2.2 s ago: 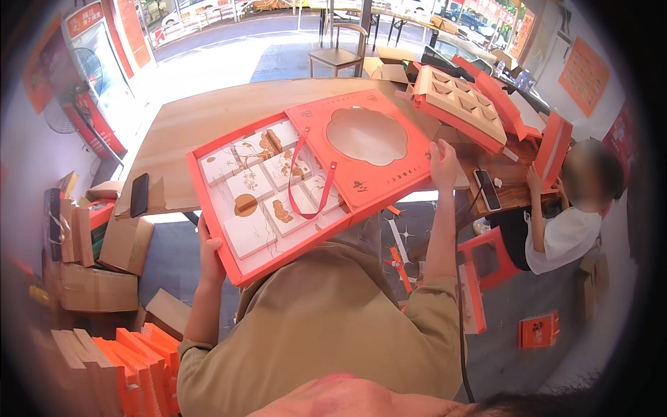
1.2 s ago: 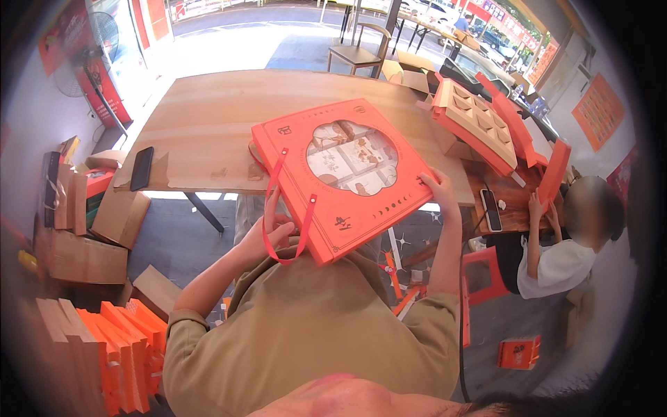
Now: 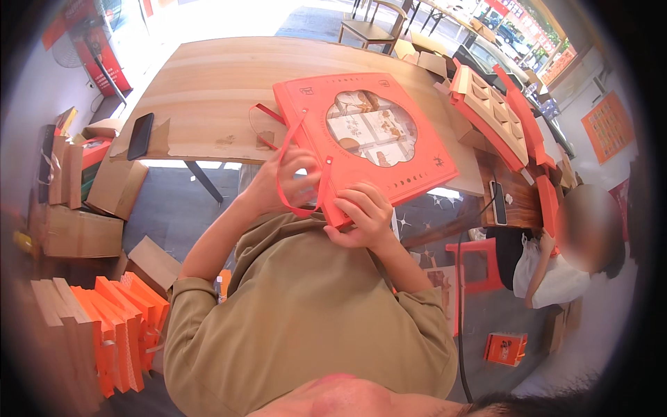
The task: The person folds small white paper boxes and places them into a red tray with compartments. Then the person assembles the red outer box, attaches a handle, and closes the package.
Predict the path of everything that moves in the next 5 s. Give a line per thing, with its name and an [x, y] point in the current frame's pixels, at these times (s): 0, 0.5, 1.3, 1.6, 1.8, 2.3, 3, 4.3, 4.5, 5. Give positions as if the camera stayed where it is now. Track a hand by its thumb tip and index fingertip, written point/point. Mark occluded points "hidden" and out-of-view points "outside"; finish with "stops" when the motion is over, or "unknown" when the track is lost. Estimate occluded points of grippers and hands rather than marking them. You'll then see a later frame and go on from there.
red gift box with window and ribbon handles: [365, 141] [367, 141] [368, 148] [366, 148] [369, 148] [369, 147] [390, 138] [389, 136] [380, 134] [370, 127]
left hand: [317, 193]/[322, 178] [332, 215]/[339, 208] [284, 133]/[275, 103] [282, 126]/[278, 108] [282, 119]/[276, 97] [295, 125]/[285, 90] [320, 143]/[315, 100] [356, 189]/[353, 152] [354, 184]/[353, 151] [345, 174]/[351, 146]
right hand: [329, 225]/[338, 202] [351, 212]/[359, 204] [382, 215]/[394, 216] [383, 217]/[395, 216] [379, 219]/[393, 216] [389, 205]/[414, 204] [399, 203]/[431, 192] [389, 214]/[426, 194] [392, 209]/[423, 188] [393, 193]/[418, 176]

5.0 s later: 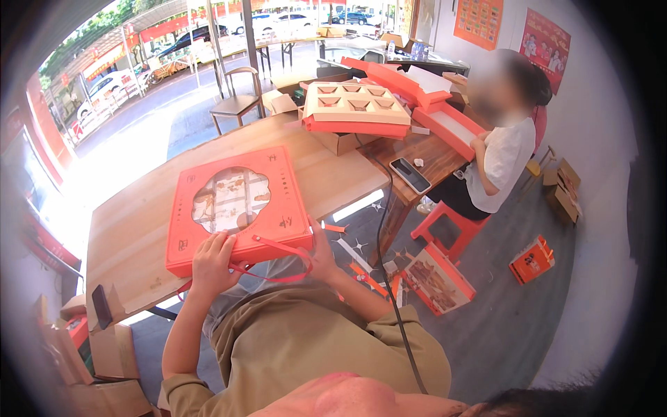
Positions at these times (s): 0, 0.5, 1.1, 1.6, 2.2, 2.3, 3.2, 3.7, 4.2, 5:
red gift box with window and ribbon handles: [238, 211] [231, 208] [230, 208] [225, 211] [218, 211] [216, 212] [239, 236] [366, 269] [370, 314] [392, 289]
left hand: [244, 261]/[231, 237] [243, 259]/[231, 236] [207, 265]/[193, 241] [207, 264]/[191, 246] [179, 268]/[159, 249] [180, 273]/[158, 254] [162, 305]/[170, 284] [307, 275]/[304, 245] [354, 286]/[350, 286] [338, 286]/[339, 278]
right hand: [297, 247]/[308, 217] [297, 240]/[306, 216] [298, 238]/[307, 215] [300, 232]/[304, 211] [289, 236]/[302, 202] [285, 242]/[299, 204] [350, 279]/[356, 243] [418, 252]/[416, 235] [359, 327]/[373, 300] [394, 297]/[407, 278]

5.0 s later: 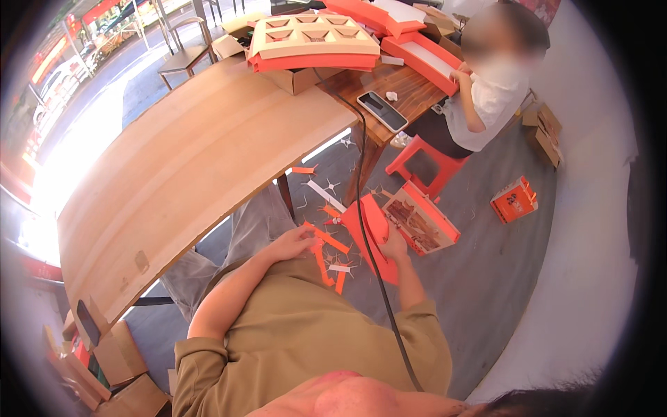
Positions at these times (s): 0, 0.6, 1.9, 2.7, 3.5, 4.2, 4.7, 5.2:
red gift box with window and ribbon handles: [373, 235] [372, 237] [391, 237] [393, 234] [375, 233] stops
stack of tan and red six-compartment trays: [314, 42] [314, 42] [314, 42] [314, 42] [309, 29] [245, 21] [167, 117] [165, 143]
left hand: [315, 241]/[315, 230] [313, 241]/[315, 230] [296, 246]/[299, 237] [258, 159]/[259, 131] [271, 58]/[269, 60] [196, 73]/[192, 64] [129, 175]/[128, 165] [140, 193]/[138, 183]
right hand: [376, 242]/[388, 220] [373, 242]/[392, 224] [395, 252]/[415, 232] [396, 241]/[416, 222] [371, 58]/[370, 62] [322, 55]/[327, 46] [232, 118]/[237, 109] [230, 135]/[234, 126]

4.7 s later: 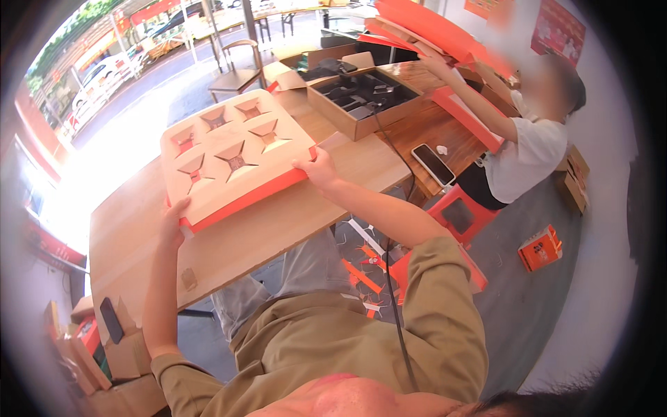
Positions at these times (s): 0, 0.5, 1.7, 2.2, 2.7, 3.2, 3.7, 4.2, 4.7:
stack of tan and red six-compartment trays: [236, 154] [231, 176] [248, 168] [252, 168] [258, 164] [264, 169] [259, 163] stops
stack of flat red box blanks: [438, 36] [438, 36] [438, 36] [438, 36] [438, 36] [438, 36] [438, 36] [409, 76] [365, 85]
left hand: [187, 198]/[184, 186] [195, 216]/[192, 204] [210, 210]/[203, 196] [212, 202]/[204, 194] [218, 193]/[207, 187] [219, 195]/[211, 199] [268, 63]/[280, 78] [294, 48]/[314, 58] [318, 91]/[317, 64]
right hand: [294, 160]/[298, 151] [290, 176]/[294, 166] [316, 171]/[318, 159] [319, 171]/[320, 166] [377, 152]/[371, 142] [465, 155]/[457, 149] [447, 106]/[429, 96] [480, 123]/[459, 113] [463, 133]/[451, 125]

